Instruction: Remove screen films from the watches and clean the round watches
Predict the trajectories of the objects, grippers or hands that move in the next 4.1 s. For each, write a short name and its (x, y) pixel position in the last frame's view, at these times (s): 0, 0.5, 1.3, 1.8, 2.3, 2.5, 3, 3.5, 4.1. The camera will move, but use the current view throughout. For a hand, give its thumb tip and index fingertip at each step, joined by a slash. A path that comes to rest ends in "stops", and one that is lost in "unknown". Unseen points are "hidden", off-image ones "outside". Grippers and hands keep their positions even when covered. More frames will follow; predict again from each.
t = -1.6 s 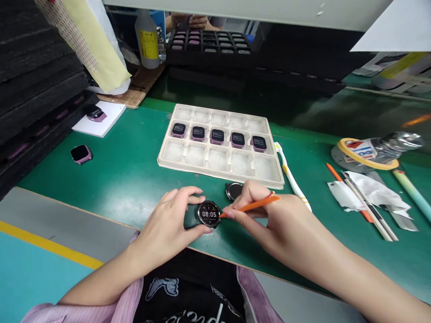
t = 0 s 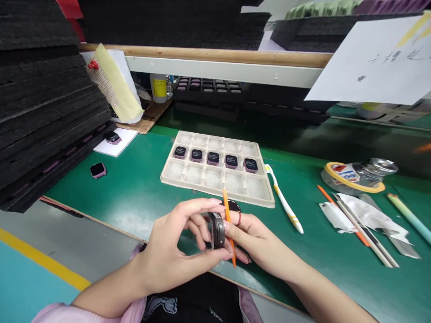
round black smartwatch: (216, 230) (223, 236) (220, 234) (216, 239) (198, 228) stops
orange plastic pry stick: (230, 227) (240, 229) (241, 232) (240, 235) (282, 260) (251, 277) (242, 274) (248, 270) (244, 271)
left hand: (226, 256)/(218, 203) (222, 250)/(236, 216) (231, 273)/(227, 207) (228, 260)/(225, 229) (206, 232)/(205, 230) (205, 231)/(205, 229) (207, 230)/(206, 230) stops
right hand: (215, 224)/(221, 244) (215, 260)/(207, 232) (214, 259)/(201, 232) (213, 265)/(206, 242) (254, 245)/(240, 241) (221, 250)/(224, 251) (221, 249)/(221, 255) stops

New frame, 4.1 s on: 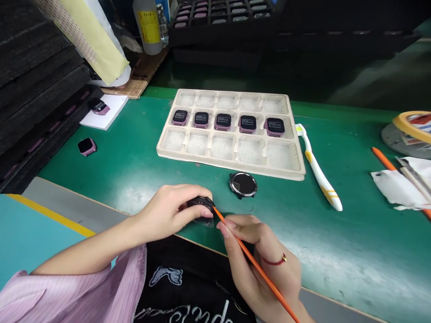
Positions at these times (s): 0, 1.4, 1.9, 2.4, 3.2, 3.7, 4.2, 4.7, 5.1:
round black smartwatch: (201, 206) (201, 206) (200, 208) (200, 207) (200, 208) (201, 211) (201, 210) (197, 209) (203, 218)
orange plastic pry stick: (255, 262) (259, 252) (263, 257) (261, 254) (265, 263) (276, 238) (271, 246) (301, 245) (256, 248)
left hand: (212, 210)/(211, 209) (210, 207)/(210, 205) (210, 209)/(209, 207) (210, 208)/(209, 207) (207, 208)/(204, 208) (214, 219)/(210, 212) (213, 215)/(208, 210) (207, 208)/(208, 208) (219, 237)/(209, 212)
right hand: (227, 231)/(228, 242) (230, 227)/(235, 240) (227, 224)/(232, 236) (226, 226)/(231, 237) (231, 233)/(231, 233) (228, 222)/(233, 220) (227, 222)/(230, 224) (256, 220)/(251, 218) (216, 229)/(224, 225)

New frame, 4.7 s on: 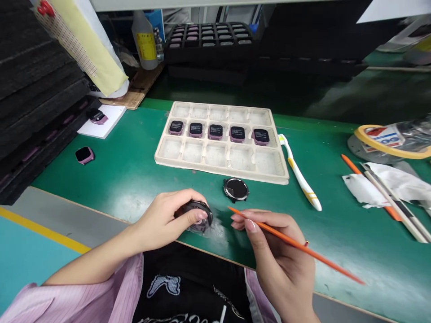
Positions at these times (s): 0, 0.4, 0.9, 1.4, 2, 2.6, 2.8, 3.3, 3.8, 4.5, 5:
round black smartwatch: (195, 214) (202, 221) (201, 226) (210, 231) (220, 226) (223, 221) (223, 223) (225, 225) (226, 224) (223, 224) (222, 225)
orange plastic pry stick: (288, 240) (251, 246) (247, 252) (257, 259) (258, 260) (260, 256) (263, 261) (265, 260) (274, 260) (262, 259) (262, 266)
left hand: (205, 211)/(206, 212) (217, 238)/(207, 215) (219, 235)/(220, 221) (225, 250)/(230, 224) (214, 229)/(217, 234) (224, 230)/(226, 235) (229, 234)/(220, 232) (229, 238)/(225, 236) (233, 241)/(232, 240) (235, 238)/(224, 209) (233, 234)/(240, 219)
right hand: (249, 221)/(245, 219) (214, 231)/(221, 226) (213, 243)/(221, 234) (222, 249)/(224, 239) (219, 239)/(225, 237) (220, 237)/(230, 237) (220, 237)/(233, 241) (223, 242)/(237, 245) (225, 250)/(238, 242) (222, 237)/(240, 243) (218, 238)/(237, 246)

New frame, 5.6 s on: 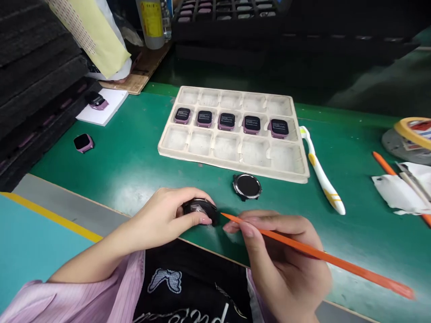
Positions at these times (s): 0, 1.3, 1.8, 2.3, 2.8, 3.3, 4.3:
orange plastic pry stick: (303, 249) (278, 243) (275, 238) (267, 237) (272, 251) (259, 246) (268, 237)
right hand: (239, 224)/(251, 226) (226, 216)/(229, 219) (225, 217)/(229, 219) (227, 218)/(229, 223) (228, 224)/(229, 228) (223, 221)/(223, 231) (226, 220)/(228, 224)

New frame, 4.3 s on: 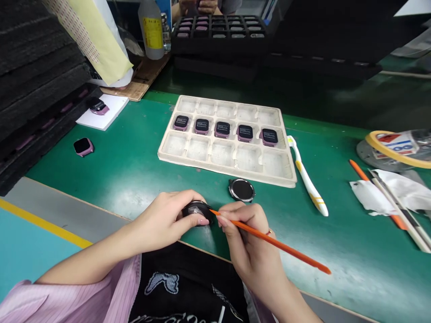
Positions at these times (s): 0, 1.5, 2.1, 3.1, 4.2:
orange plastic pry stick: (264, 237) (261, 257) (264, 254) (254, 270) (254, 267)
right hand: (225, 222)/(227, 226) (222, 221)/(220, 229) (224, 224)/(225, 234) (229, 236)/(227, 248) (233, 239)/(231, 252)

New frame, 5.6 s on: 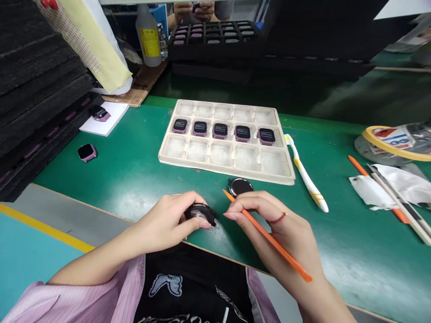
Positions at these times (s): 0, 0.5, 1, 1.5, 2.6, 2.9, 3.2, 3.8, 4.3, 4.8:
round black smartwatch: (201, 214) (198, 212) (198, 209) (195, 208) (195, 217) (194, 216) (206, 212) (221, 218) stops
orange plastic pry stick: (264, 232) (351, 197) (381, 191) (320, 260) (294, 229) (278, 232) (265, 236) (271, 248) (274, 252) (270, 252)
white and yellow toothbrush: (304, 175) (304, 175) (328, 169) (263, 236) (394, 198) stops
left hand: (210, 221)/(206, 215) (202, 218)/(202, 213) (200, 211)/(202, 209) (199, 208)/(200, 207) (204, 243)/(213, 194) (206, 230)/(195, 204) (212, 226)/(204, 175) (234, 238)/(228, 183) (233, 239)/(233, 190) (232, 238)/(231, 185)
right hand: (230, 208)/(230, 216) (314, 184)/(302, 167) (319, 179)/(314, 163) (301, 239)/(266, 229) (261, 218)/(253, 207) (252, 224)/(242, 211) (238, 228)/(229, 215) (238, 228)/(230, 229) (240, 232)/(228, 231) (237, 233)/(225, 232)

